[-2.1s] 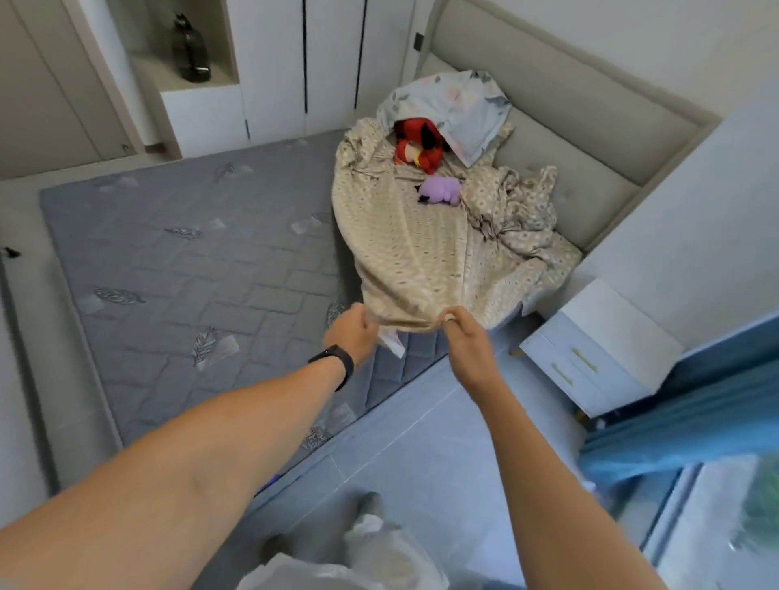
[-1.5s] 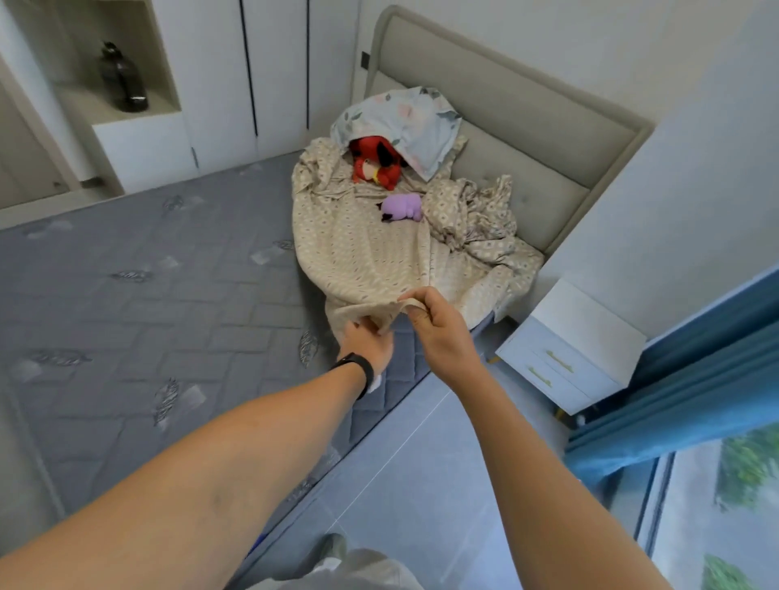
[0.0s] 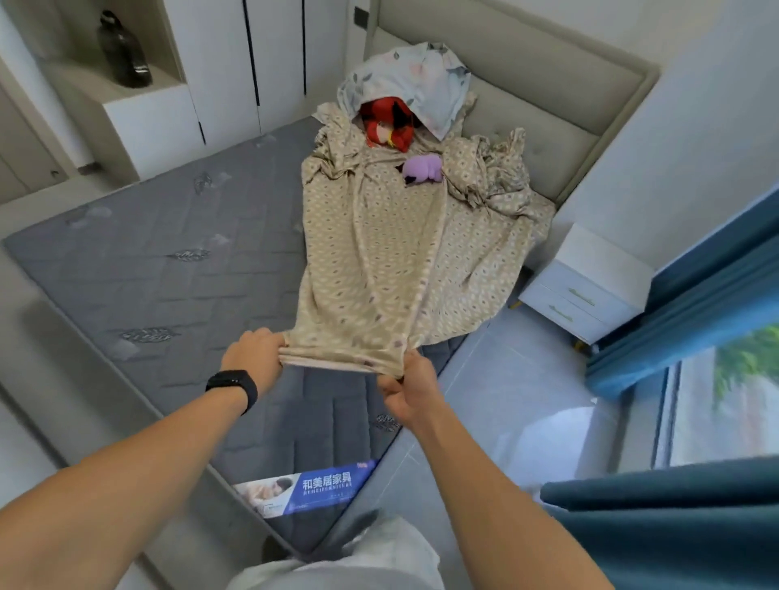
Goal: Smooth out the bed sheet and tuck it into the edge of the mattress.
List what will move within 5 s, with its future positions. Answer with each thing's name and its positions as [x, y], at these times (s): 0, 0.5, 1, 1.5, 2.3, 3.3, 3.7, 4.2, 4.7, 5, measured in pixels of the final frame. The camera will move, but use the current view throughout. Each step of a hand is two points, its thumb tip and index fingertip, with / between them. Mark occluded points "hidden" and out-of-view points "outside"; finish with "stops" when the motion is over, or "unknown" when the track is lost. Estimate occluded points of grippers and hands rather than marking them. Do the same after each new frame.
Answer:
beige diamond-patterned bed sheet: [396, 249] [399, 257] [351, 243] [343, 214] [336, 224] [340, 231] [321, 254] [318, 248] [319, 244] [340, 277]
left hand: [269, 355]/[279, 356] [269, 360]/[280, 362] [229, 381]/[232, 384] [299, 393]/[326, 343] [328, 372]/[345, 385] [287, 300]/[284, 305] [215, 392]/[203, 392] [270, 390]/[275, 371] [285, 375]/[292, 373] [250, 418]/[251, 417]
right hand: [390, 356]/[386, 341] [348, 342]/[326, 366] [322, 347]/[314, 338] [341, 328]/[327, 330] [314, 387]/[305, 382] [380, 358]/[380, 341] [368, 400]/[364, 397] [389, 376]/[383, 369] [435, 348]/[454, 339] [384, 479]/[392, 486]

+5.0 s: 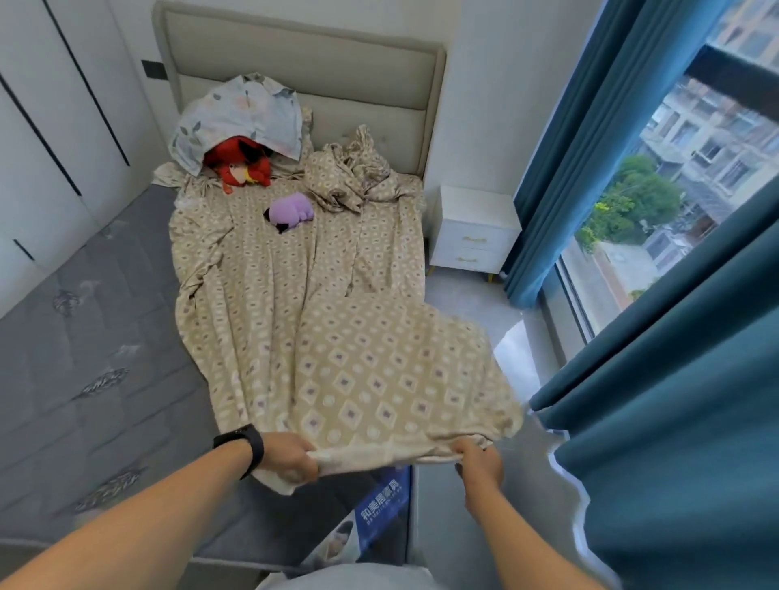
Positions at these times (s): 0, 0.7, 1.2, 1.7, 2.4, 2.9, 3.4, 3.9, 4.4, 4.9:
beige diamond-patterned bed sheet: [323, 310] [339, 305] [301, 289] [254, 268] [253, 288] [195, 254] [130, 262] [146, 275] [104, 287] [11, 269]
left hand: [318, 472]/[314, 473] [360, 466]/[371, 463] [299, 389]/[302, 382] [238, 360]/[232, 370] [178, 378]/[182, 387] [109, 313]/[112, 318] [49, 352]/[58, 348] [19, 380]/outside outside outside
right hand: [451, 447]/[458, 449] [437, 452]/[457, 432] [359, 408]/[359, 414] [366, 402]/[384, 393] [240, 387]/[250, 397] [252, 337]/[251, 362] [104, 339]/[88, 350] [140, 374]/[156, 362] outside outside

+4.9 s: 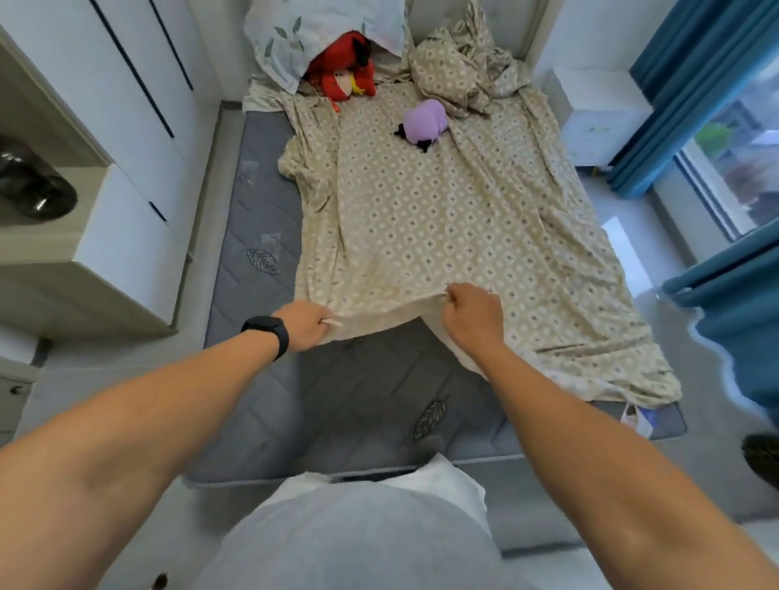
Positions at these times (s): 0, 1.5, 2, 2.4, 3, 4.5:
beige diamond-patterned bed sheet: [450, 225] [244, 254] [241, 272] [286, 256] [203, 248] [395, 264]
left hand: [322, 322]/[319, 332] [45, 402]/[81, 390] [48, 431]/[55, 438] [103, 402]/[84, 415] [12, 453]/[66, 425] outside
right hand: [451, 301]/[446, 308] [191, 383]/[208, 380] [171, 385]/[189, 386] [222, 361]/[218, 380] [186, 424]/[190, 444] outside

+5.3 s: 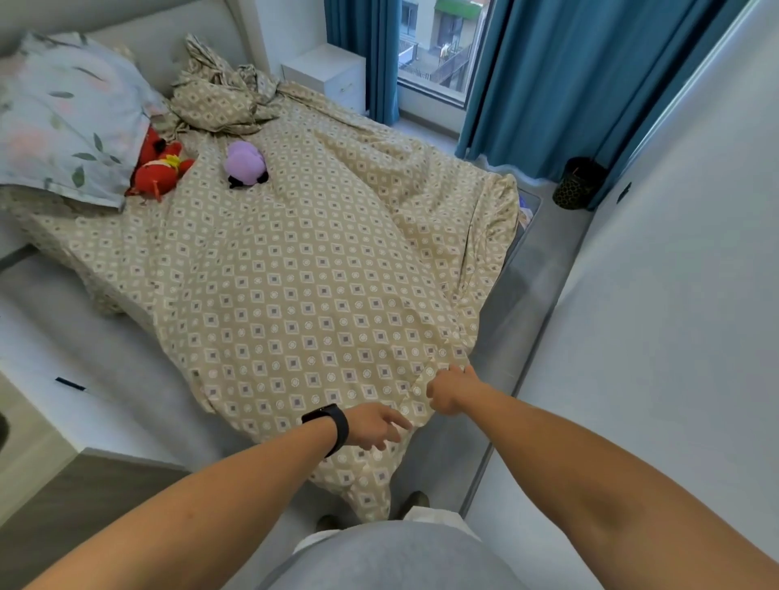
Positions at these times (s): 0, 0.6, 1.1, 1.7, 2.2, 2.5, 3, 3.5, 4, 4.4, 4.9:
beige diamond-patterned bed sheet: [310, 255] [310, 255] [310, 255] [310, 255] [310, 255] [310, 255] [310, 255] [310, 255] [310, 255] [310, 255] [455, 185]
left hand: [394, 435]/[410, 426] [357, 366]/[369, 365] [404, 324]/[410, 324] [423, 263]/[429, 265] [479, 202]/[484, 204] [495, 183]/[496, 186] [518, 166]/[519, 169] [517, 141]/[518, 146] [541, 144]/[538, 149] [540, 166]/[535, 170] [521, 186]/[517, 191]
right hand: [441, 399]/[435, 396] [413, 333]/[409, 335] [406, 302]/[400, 308] [437, 247]/[436, 255] [484, 181]/[483, 189] [497, 172]/[494, 180] [524, 147]/[522, 153] [527, 131]/[519, 138] [528, 118]/[522, 126] [527, 145]/[520, 155] [512, 176]/[509, 179]

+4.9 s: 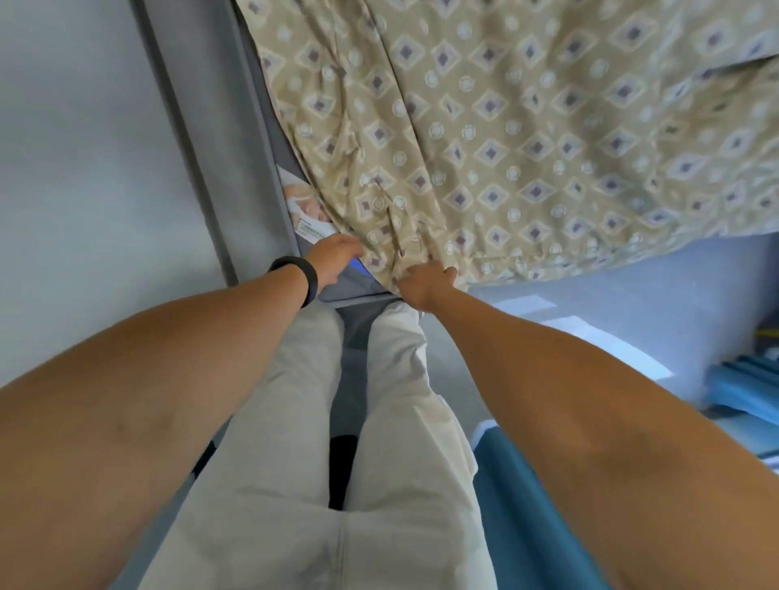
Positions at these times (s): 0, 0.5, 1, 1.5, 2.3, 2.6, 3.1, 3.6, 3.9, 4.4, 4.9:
beige diamond-patterned bed sheet: [499, 103] [512, 123] outside hidden outside hidden outside outside outside [772, 274] outside
left hand: [361, 249]/[362, 244] [380, 234]/[376, 243] [287, 334]/[332, 291] [192, 497]/[214, 465] outside/[32, 586] outside outside [87, 542]/[71, 576] [123, 519]/[140, 474] [166, 544]/[168, 499] [199, 535]/[223, 491]
right hand: [408, 287]/[412, 290] [407, 289]/[397, 298] [357, 373]/[355, 409] [303, 539]/[323, 522] outside [323, 558]/[285, 507] [461, 550]/[466, 520] [451, 543]/[431, 512] [398, 529]/[410, 519] [364, 525]/[380, 459] [384, 521]/[398, 460]

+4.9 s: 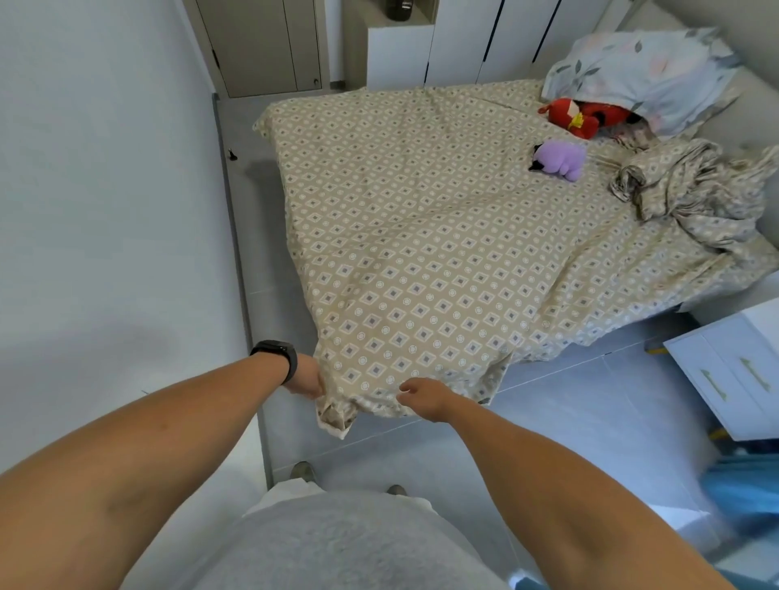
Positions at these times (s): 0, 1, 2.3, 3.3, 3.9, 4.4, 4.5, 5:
left hand: [314, 390]/[318, 393] [312, 230]/[321, 237] [341, 80]/[345, 92] [319, 2]/[323, 12] outside outside outside [289, 22]/[295, 30]
right hand: [398, 394]/[402, 386] [360, 215]/[360, 214] [367, 69]/[376, 70] outside outside outside outside [275, 35]/[275, 45]

